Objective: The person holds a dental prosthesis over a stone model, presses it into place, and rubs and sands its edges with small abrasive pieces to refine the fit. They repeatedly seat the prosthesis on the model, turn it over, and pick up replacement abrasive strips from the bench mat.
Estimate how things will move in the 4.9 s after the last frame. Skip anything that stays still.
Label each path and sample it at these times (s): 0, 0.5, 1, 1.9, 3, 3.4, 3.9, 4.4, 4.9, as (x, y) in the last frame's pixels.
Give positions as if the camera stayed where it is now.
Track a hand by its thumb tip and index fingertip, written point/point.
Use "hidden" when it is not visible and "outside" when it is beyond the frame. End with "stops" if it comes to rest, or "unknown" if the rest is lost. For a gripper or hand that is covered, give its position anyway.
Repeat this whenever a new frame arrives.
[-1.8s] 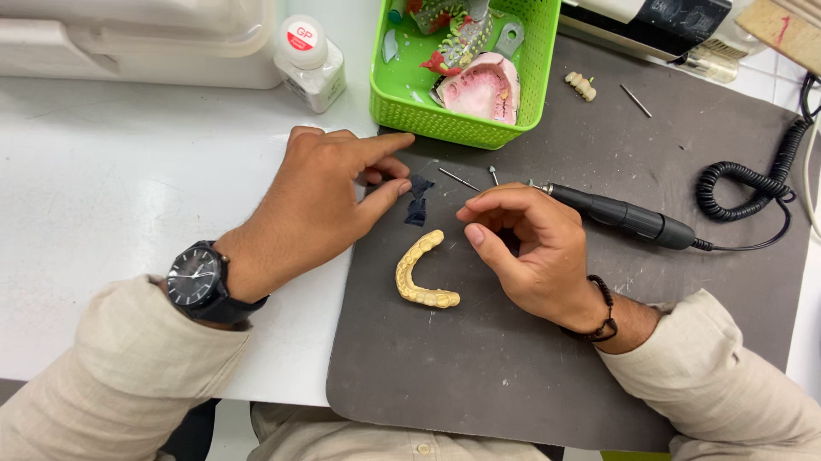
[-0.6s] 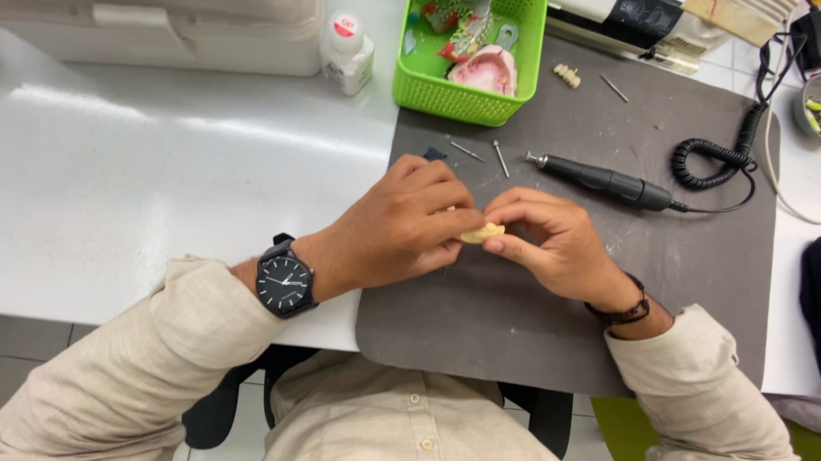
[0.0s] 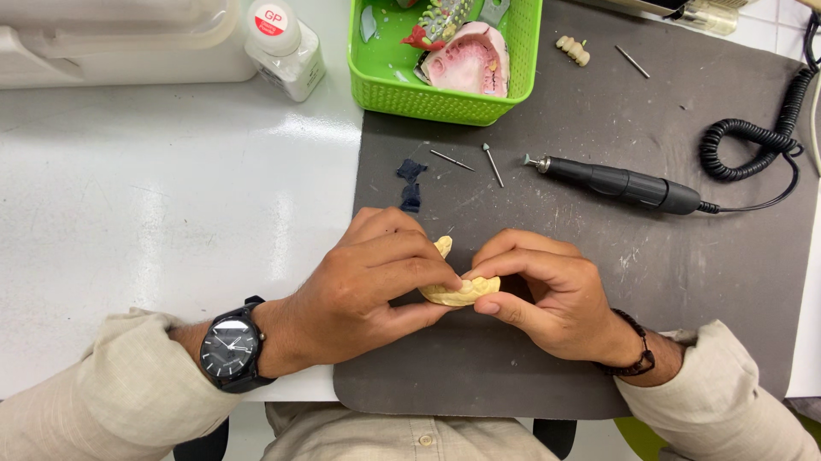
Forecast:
yellow dental arch model with prosthesis: (449, 293) (452, 286) (440, 244) (450, 273) (448, 324) (475, 278) (463, 324) (481, 305) (482, 308)
left hand: (443, 310)/(454, 281) (450, 308)/(470, 279) (433, 259)/(433, 197) (453, 313)/(463, 250) (450, 316)/(464, 286) (453, 321)/(468, 261) (473, 349)/(454, 280) (456, 320)/(441, 273) (464, 320)/(456, 282)
right hand: (480, 304)/(473, 276) (479, 300)/(471, 274) (483, 279)/(481, 252) (475, 314)/(490, 274) (473, 321)/(484, 303) (501, 280)/(509, 246) (473, 314)/(446, 292) (513, 324)/(472, 274) (509, 370)/(468, 282)

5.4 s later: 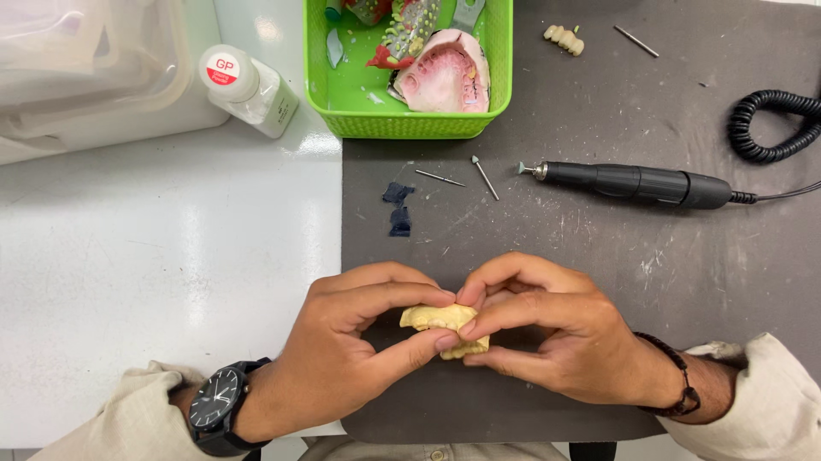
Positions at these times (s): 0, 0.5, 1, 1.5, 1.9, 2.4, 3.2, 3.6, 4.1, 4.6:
yellow dental arch model with prosthesis: (446, 320) (463, 342) (501, 270) (465, 334) (463, 342) (477, 304) (493, 319) (449, 317) (460, 325) (454, 290)
left hand: (449, 338)/(451, 296) (455, 363)/(454, 329) (420, 314)/(406, 296) (453, 357)/(451, 322) (452, 366)/(446, 329) (441, 342)/(430, 282) (444, 337)/(456, 302) (446, 342)/(444, 295) (443, 342)/(448, 300) (418, 311)/(426, 260)
right hand: (475, 360)/(464, 326) (467, 352)/(463, 310) (507, 299)/(494, 254) (472, 342)/(467, 305) (471, 347)/(464, 310) (493, 332)/(478, 272) (504, 301)/(469, 287) (477, 344)/(460, 296) (479, 341)/(469, 301) (488, 319)/(475, 268)

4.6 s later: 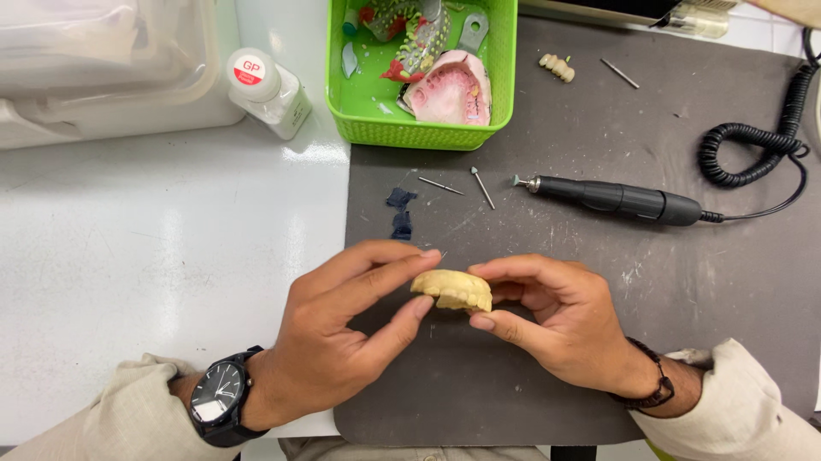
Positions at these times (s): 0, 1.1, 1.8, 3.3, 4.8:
yellow dental arch model with prosthesis: (455, 288) (443, 329) (450, 329) (456, 332) (459, 343)
left hand: (423, 306)/(434, 256) (447, 355)/(461, 295) (446, 348)/(449, 309) (443, 351)/(458, 299) (437, 351)/(444, 289)
right hand: (484, 319)/(474, 270) (487, 332)/(497, 298) (491, 338)/(484, 299) (470, 360)/(482, 319) (480, 351)/(494, 329)

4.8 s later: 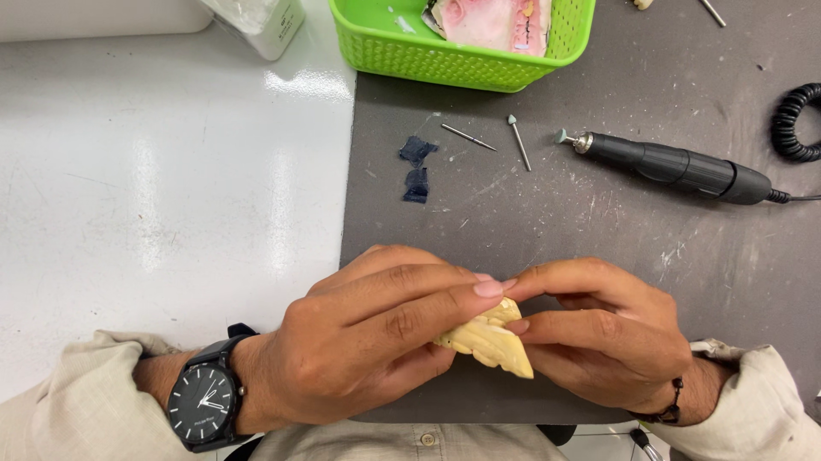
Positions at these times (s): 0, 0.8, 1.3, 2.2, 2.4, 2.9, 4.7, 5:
yellow dental arch model with prosthesis: (485, 337) (471, 320) (479, 321) (473, 304) (476, 313) (475, 306) (446, 233) (446, 233)
left hand: (460, 347)/(486, 285) (460, 330)/(490, 266) (468, 343)/(489, 283) (466, 336)/(484, 288) (464, 339)/(483, 303) (457, 327)/(479, 297) (583, 385)/(622, 371) (411, 223)/(423, 195)
right hand: (502, 338)/(524, 318) (529, 331)/(533, 285) (500, 362)/(500, 305) (490, 342)/(507, 295) (490, 342)/(511, 294) (498, 329)/(523, 283) (534, 318)/(565, 257) (483, 287)/(488, 241)

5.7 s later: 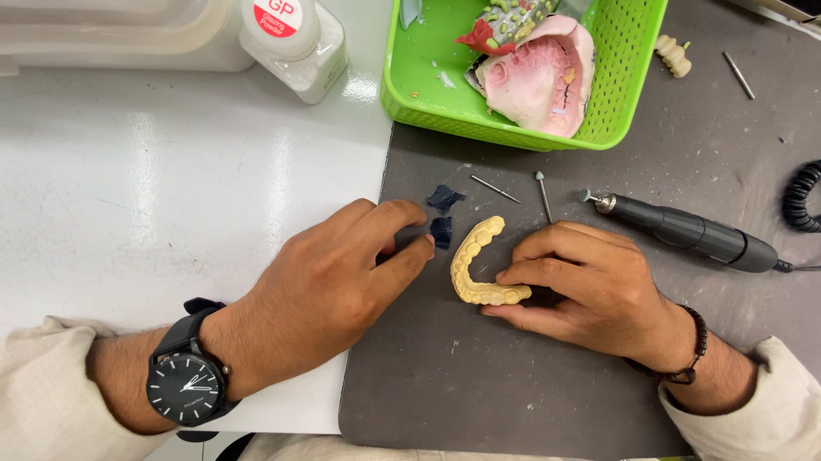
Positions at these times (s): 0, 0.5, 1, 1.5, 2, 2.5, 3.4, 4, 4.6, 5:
yellow dental arch model with prosthesis: (464, 275) (466, 277) (471, 284) (485, 319) (485, 319) (485, 319) (476, 350) (520, 353) outside (552, 449)
small dark blue abrasive strip: (440, 232) (438, 230) (434, 232) (450, 255) (492, 321) (491, 310) hidden hidden (461, 300) (461, 300)
left hand: (402, 268)/(420, 244) (422, 250)/(421, 228) (414, 264)/(420, 236) (438, 277)/(436, 260) (466, 331)/(476, 313) (464, 322)/(481, 240) (443, 329)/(453, 318) (479, 330)/(507, 319) (505, 431)/(555, 435) (502, 428)/(542, 430)
right hand: (491, 308)/(506, 276) (491, 311)/(506, 279) (503, 306)/(506, 280) (507, 309)/(528, 270) (507, 327)/(525, 271) (511, 312)/(532, 265) (489, 316)/(498, 306) (524, 321)/(540, 269) (527, 412)/(552, 393) (525, 404)/(560, 373)

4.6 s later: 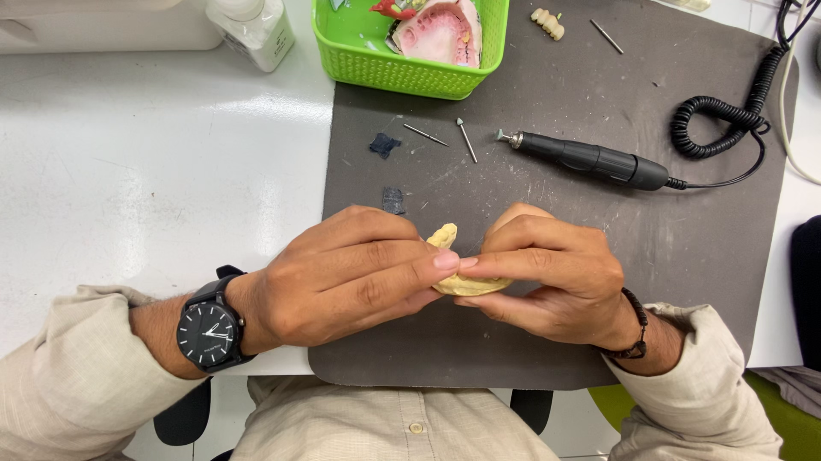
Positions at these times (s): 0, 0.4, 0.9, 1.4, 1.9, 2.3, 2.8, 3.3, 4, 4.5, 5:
yellow dental arch model with prosthesis: (454, 277) (447, 257) (448, 237) (431, 295) (436, 217) (441, 244) (422, 258) (433, 210) (464, 238) (467, 235) (464, 229)
left hand: (434, 295)/(453, 254) (431, 291)/(451, 267) (444, 298)/(434, 179) (430, 285)/(454, 252) (429, 255)/(440, 163) (426, 262)/(440, 212) (432, 273)/(444, 216) (417, 246)/(448, 186) (422, 239)/(452, 217) (431, 268)/(446, 219) (433, 263)/(446, 207)
right hand: (461, 298)/(470, 260) (458, 290)/(475, 245) (471, 272)/(477, 255) (477, 290)/(473, 272) (460, 247)/(478, 227) (461, 249)/(477, 225) (455, 267)/(475, 238) (467, 255)/(505, 201) (467, 279)/(474, 264) (467, 278)/(490, 250) (460, 264)/(488, 215)

